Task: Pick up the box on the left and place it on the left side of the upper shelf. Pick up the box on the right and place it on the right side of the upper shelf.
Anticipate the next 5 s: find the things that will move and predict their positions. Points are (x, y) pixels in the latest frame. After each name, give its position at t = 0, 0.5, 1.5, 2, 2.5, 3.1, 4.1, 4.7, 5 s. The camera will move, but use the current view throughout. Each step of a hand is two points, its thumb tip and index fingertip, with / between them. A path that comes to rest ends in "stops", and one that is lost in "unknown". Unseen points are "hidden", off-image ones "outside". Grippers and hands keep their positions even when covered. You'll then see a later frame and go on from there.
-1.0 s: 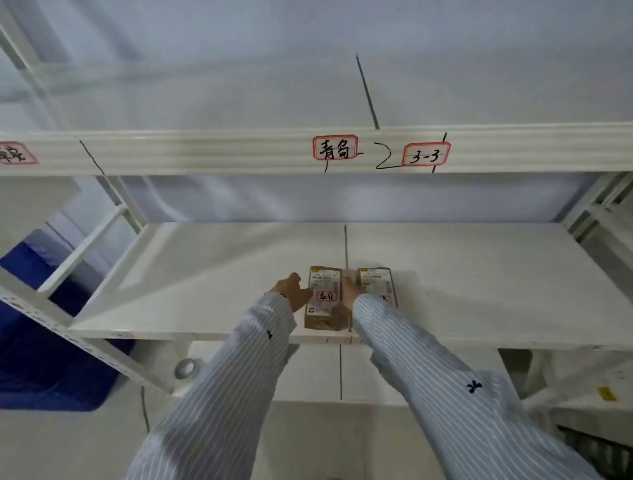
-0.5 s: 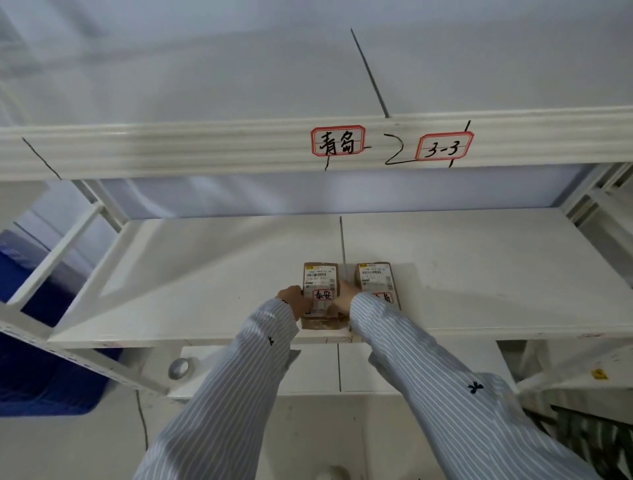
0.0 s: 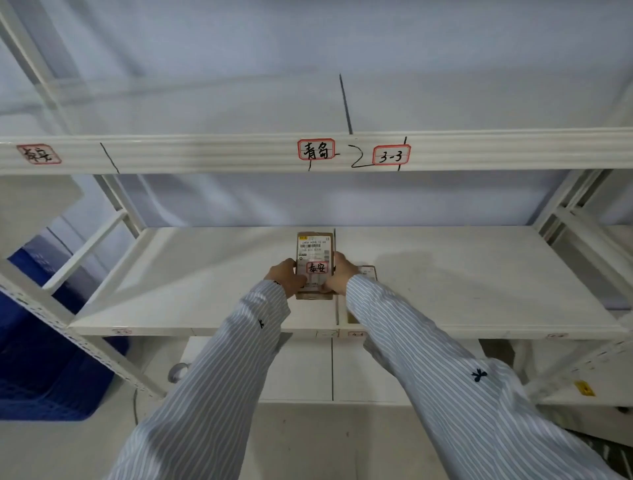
small cardboard box labeled 泰安: (315, 264) (327, 245) (109, 158) (59, 72) (93, 109) (111, 104) (78, 99) stops
left hand: (302, 277)/(298, 269) (321, 279)/(306, 255) (42, 227)/(22, 189) outside outside/(12, 87) (25, 41)/(43, 47) (366, 255)/(358, 252) (350, 294)/(339, 287) (354, 296)/(347, 293)
right hand: (320, 288)/(326, 260) (349, 292)/(350, 240) (104, 251)/(84, 149) (6, 96)/outside (28, 80)/(41, 78) (95, 65)/(137, 55) (394, 281)/(404, 241) (372, 302)/(380, 293) (372, 302)/(370, 291)

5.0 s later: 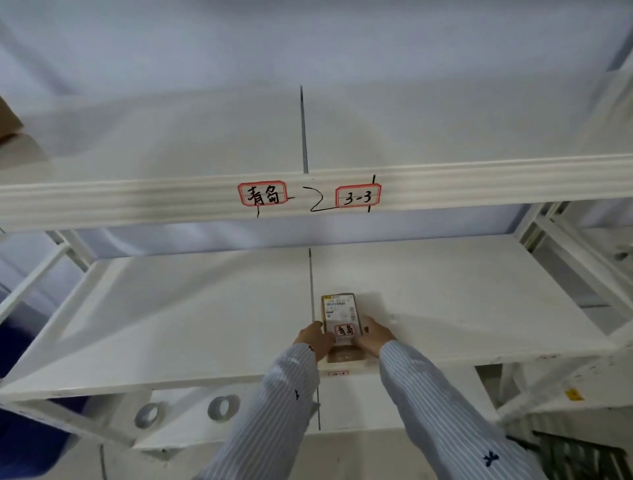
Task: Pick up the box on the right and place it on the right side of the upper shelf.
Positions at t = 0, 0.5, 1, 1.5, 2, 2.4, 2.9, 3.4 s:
small cardboard box labeled 青岛: (342, 326) (342, 319) (344, 305) (345, 311) (325, 267) (268, 87) (247, 95) (261, 116)
left hand: (332, 335)/(324, 329) (332, 333)/(329, 326) (333, 336)/(329, 308) (332, 355)/(324, 312) (302, 339)/(290, 275) (215, 115)/(203, 79) (202, 67)/(212, 100) (222, 88)/(223, 116)
right hand: (352, 340)/(350, 325) (356, 342)/(352, 318) (368, 345)/(368, 300) (369, 360)/(378, 303) (353, 336)/(364, 260) (295, 142)/(295, 79) (255, 76)/(259, 90) (270, 94)/(278, 117)

